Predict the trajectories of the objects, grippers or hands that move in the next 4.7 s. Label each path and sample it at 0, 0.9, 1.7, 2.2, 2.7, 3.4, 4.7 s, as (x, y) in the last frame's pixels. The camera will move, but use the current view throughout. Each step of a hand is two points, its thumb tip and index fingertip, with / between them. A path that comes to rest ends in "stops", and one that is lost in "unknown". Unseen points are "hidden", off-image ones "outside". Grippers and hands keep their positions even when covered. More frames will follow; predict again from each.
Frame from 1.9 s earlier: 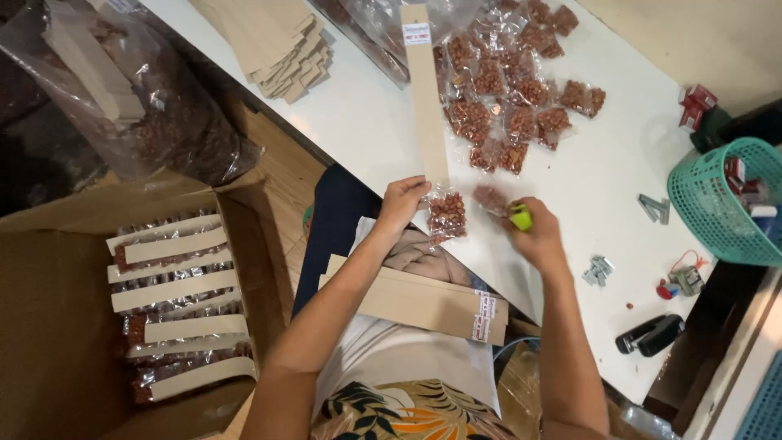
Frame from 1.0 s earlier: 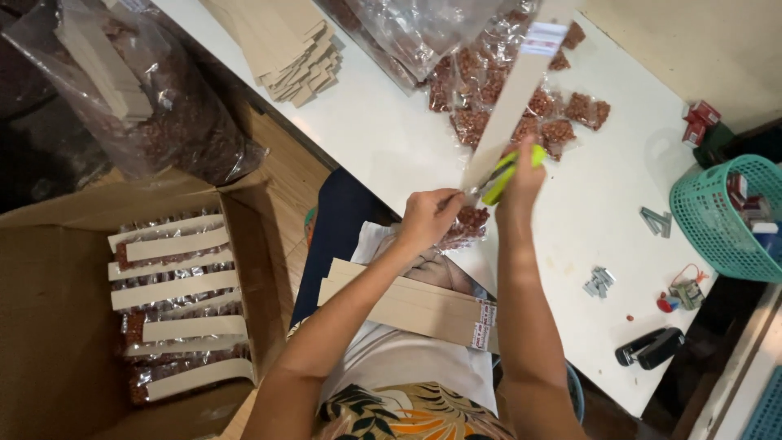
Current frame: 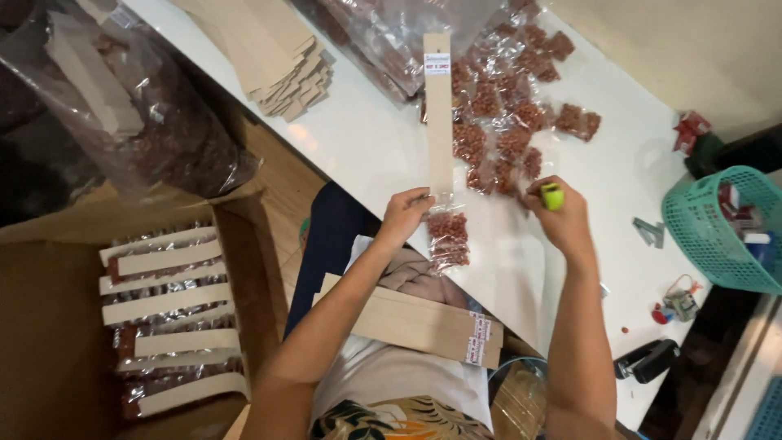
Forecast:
lime green stapler: (552, 198) (500, 178) (560, 171) (491, 189) (495, 169) (505, 185) (487, 161)
labeled cardboard strip: (441, 147) (475, 142) (437, 162) (452, 158) (466, 161) (434, 180) (463, 180)
small peanut packet: (533, 196) (460, 227) (450, 222) hidden hidden hidden hidden
small peanut packet: hidden hidden hidden hidden hidden (487, 176) (460, 223)
left hand: (434, 199)/(432, 192) (454, 206)/(458, 206) (434, 197)/(434, 193) (446, 195)/(450, 193) (451, 199)/(455, 199) (432, 192)/(432, 188) (452, 198)/(456, 198)
right hand: (526, 201)/(532, 188) (509, 141)/(497, 159) (545, 176)/(558, 174) (460, 192)/(466, 182) (503, 131)/(491, 149) (494, 189)/(509, 177) (486, 116)/(477, 133)

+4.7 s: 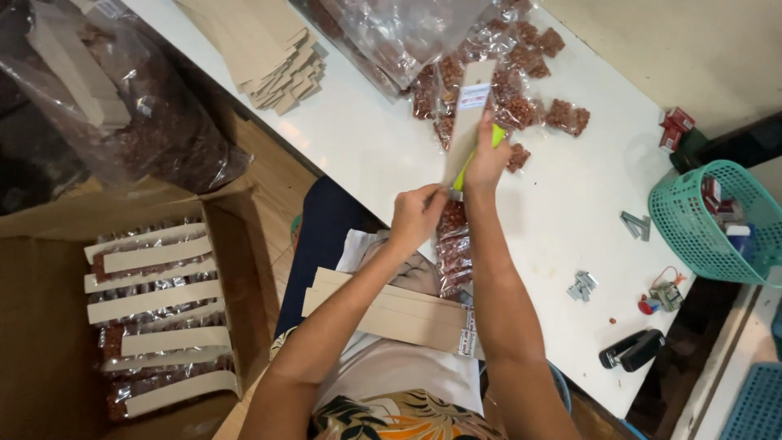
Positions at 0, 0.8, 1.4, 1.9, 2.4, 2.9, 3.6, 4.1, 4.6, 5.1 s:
lime green stapler: (480, 154) (493, 195) (524, 152) (489, 145) (511, 176) (484, 185) (503, 135) (551, 103) (498, 163) (509, 137)
labeled cardboard strip: (456, 174) (444, 179) (470, 176) (462, 181) (437, 196) (446, 195) (463, 198) (448, 213) (457, 216) (464, 222)
small peanut packet: hidden (448, 206) (466, 210) (459, 211) (439, 207) hidden hidden hidden hidden hidden
small peanut packet: hidden hidden hidden hidden (482, 196) (446, 200) (464, 200) (444, 197) hidden hidden
left hand: (445, 191)/(450, 191) (433, 172)/(433, 174) (464, 183)/(463, 184) (457, 183)/(457, 185) (420, 178)/(420, 176) (436, 175)/(438, 175) (468, 179)/(466, 178) (431, 172)/(431, 173) (439, 170)/(444, 162) (460, 171)/(464, 170)
right hand: (479, 109)/(470, 126) (458, 194)/(471, 184) (556, 110)/(521, 131) (487, 96)/(475, 122) (486, 189)/(496, 186) (455, 187)/(460, 188) (506, 92)/(491, 112) (528, 103)/(541, 111) (465, 163)/(473, 160) (524, 93)/(505, 118)

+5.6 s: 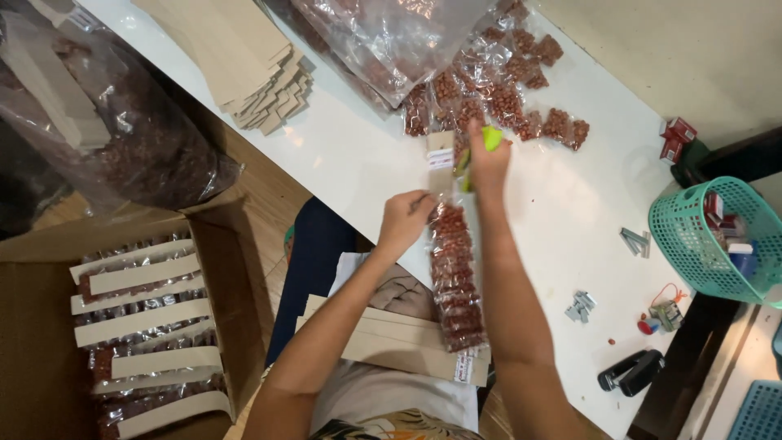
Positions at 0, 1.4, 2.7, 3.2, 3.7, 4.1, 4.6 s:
lime green stapler: (481, 149) (527, 174) (514, 300) (501, 302) (474, 110) (358, 27) (448, 139)
labeled cardboard strip: (451, 241) (461, 243) (127, 303) stops
left hand: (437, 197)/(442, 199) (448, 197)/(453, 195) outside/(275, 338) unknown
right hand: (466, 121)/(468, 142) (559, 136)/(525, 156) (513, 267)/(505, 276) (498, 269)/(491, 280) (477, 123)/(473, 93) (343, 36)/outside (453, 138)/(428, 115)

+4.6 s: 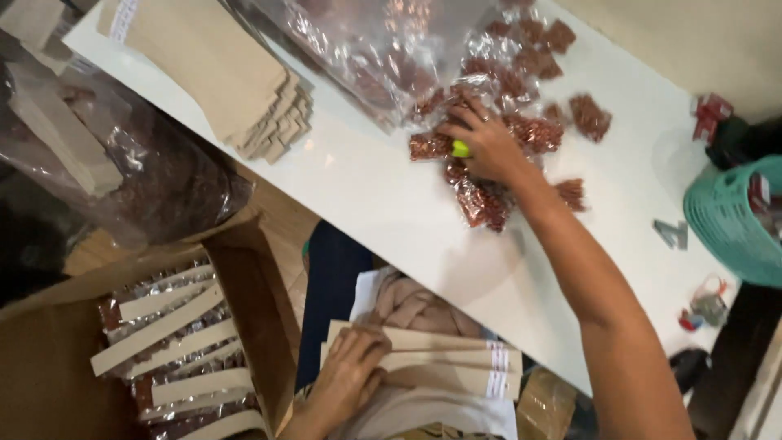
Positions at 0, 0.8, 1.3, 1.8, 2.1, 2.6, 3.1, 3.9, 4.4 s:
lime green stapler: (461, 148) (543, 238) (525, 283) (531, 277) (538, 247) (514, 214) (590, 236) (528, 248) (535, 245)
labeled cardboard strip: (425, 342) (389, 246) (467, 175) (479, 168) (516, 166) (469, 154) (454, 153) (473, 155) (473, 160)
small peanut packet: hidden hidden (477, 307) (476, 297) (488, 291) (476, 271) (460, 260) hidden hidden
small peanut packet: hidden hidden hidden hidden hidden hidden (535, 248) (481, 265) (484, 272)
left hand: (383, 370)/(390, 348) (359, 305)/(358, 281) (464, 238)/(457, 227) (473, 268)/(467, 257) (482, 271)/(482, 265) (468, 258)/(471, 254) (452, 237)/(452, 225) (485, 248)/(481, 242) (479, 254)/(478, 245)
right hand: (466, 146)/(437, 125) (532, 237)/(541, 225) (479, 279)/(492, 268) (501, 265)/(511, 250) (562, 209)/(537, 221) (509, 198)/(514, 201) (547, 238)/(554, 224) (490, 249)/(507, 229) (494, 246)/(512, 229)

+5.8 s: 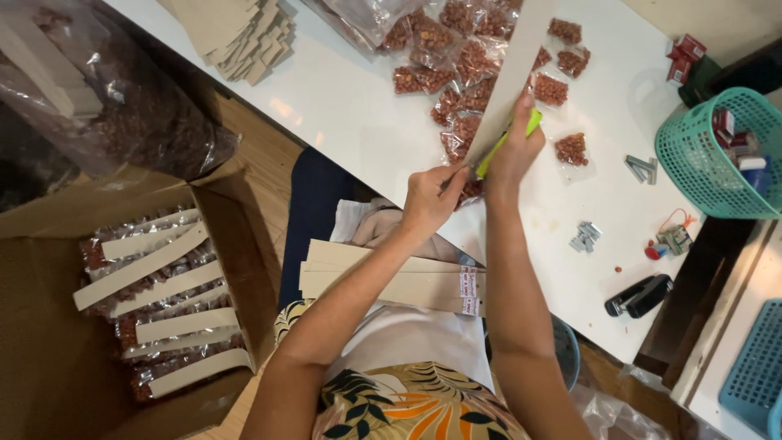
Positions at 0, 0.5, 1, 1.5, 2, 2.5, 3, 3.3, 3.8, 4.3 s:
lime green stapler: (507, 143) (585, 171) (554, 168) (534, 182) (479, 170) (489, 134) (519, 145) (507, 150) (498, 134) (487, 123)
labeled cardboard strip: (511, 79) (431, 96) (428, 95) (427, 95) (434, 91) (479, 95) (420, 108) (426, 102) (444, 99) (470, 101)
small peanut packet: (468, 188) (450, 201) (444, 193) (440, 194) hidden hidden hidden hidden hidden hidden
small peanut packet: (571, 149) (571, 149) (516, 188) (494, 202) (438, 182) (451, 191) (440, 190) hidden hidden hidden
small peanut packet: hidden hidden (472, 138) (472, 138) (472, 138) (472, 140) (471, 142) (453, 192) (443, 183) (452, 185)
left hand: (463, 171)/(469, 174) (429, 171)/(428, 164) (427, 165)/(424, 154) (423, 168)/(423, 158) (427, 160)/(428, 158) (446, 171)/(450, 168) (423, 161)/(423, 158) (420, 159)/(425, 151) (436, 156)/(440, 156) (446, 160)/(452, 162)
right hand: (523, 95)/(503, 105) (572, 185)/(593, 161) (527, 182)/(532, 170) (503, 199)/(511, 192) (455, 165)/(464, 166) (497, 94)/(478, 110) (493, 149)/(500, 146) (470, 158)/(476, 146) (485, 112)/(479, 116) (491, 79)/(477, 98)

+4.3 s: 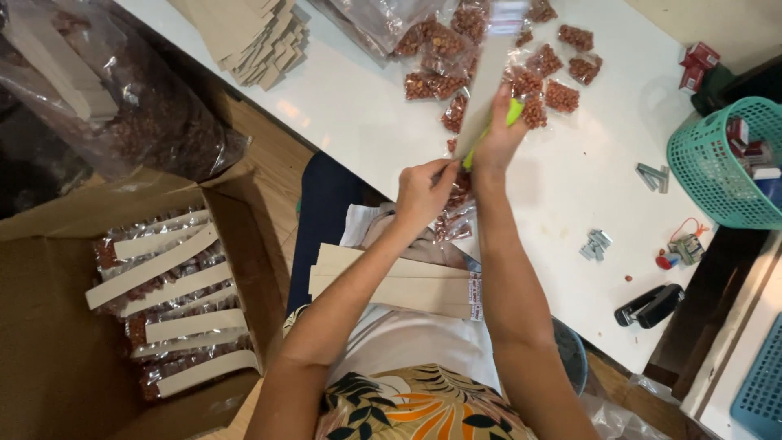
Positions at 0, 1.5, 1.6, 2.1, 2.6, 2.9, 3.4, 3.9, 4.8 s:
lime green stapler: (495, 130) (488, 141) (495, 133) (492, 120) (523, 150) (501, 154) (518, 116) (491, 116) (503, 130)
labeled cardboard strip: (478, 108) (441, 117) (441, 117) (470, 117) (429, 143) (438, 136) (460, 132) (463, 138) (453, 147)
small peanut packet: hidden hidden hidden hidden (490, 175) (456, 178) (463, 182) (462, 183) hidden
left hand: (454, 165)/(459, 167) (438, 154)/(439, 153) (438, 154)/(440, 154) (452, 158)/(457, 160) (425, 154)/(426, 154) (424, 144)/(431, 148) (452, 154)/(457, 153) (450, 158)/(454, 156) (436, 143)/(446, 142)
right hand: (500, 86)/(485, 104) (458, 144)/(467, 139) (476, 125)/(478, 126) (501, 76)/(480, 85) (492, 166)/(504, 164) (470, 166)/(479, 153) (542, 73)/(520, 93) (488, 76)/(487, 94) (485, 151)/(487, 150)

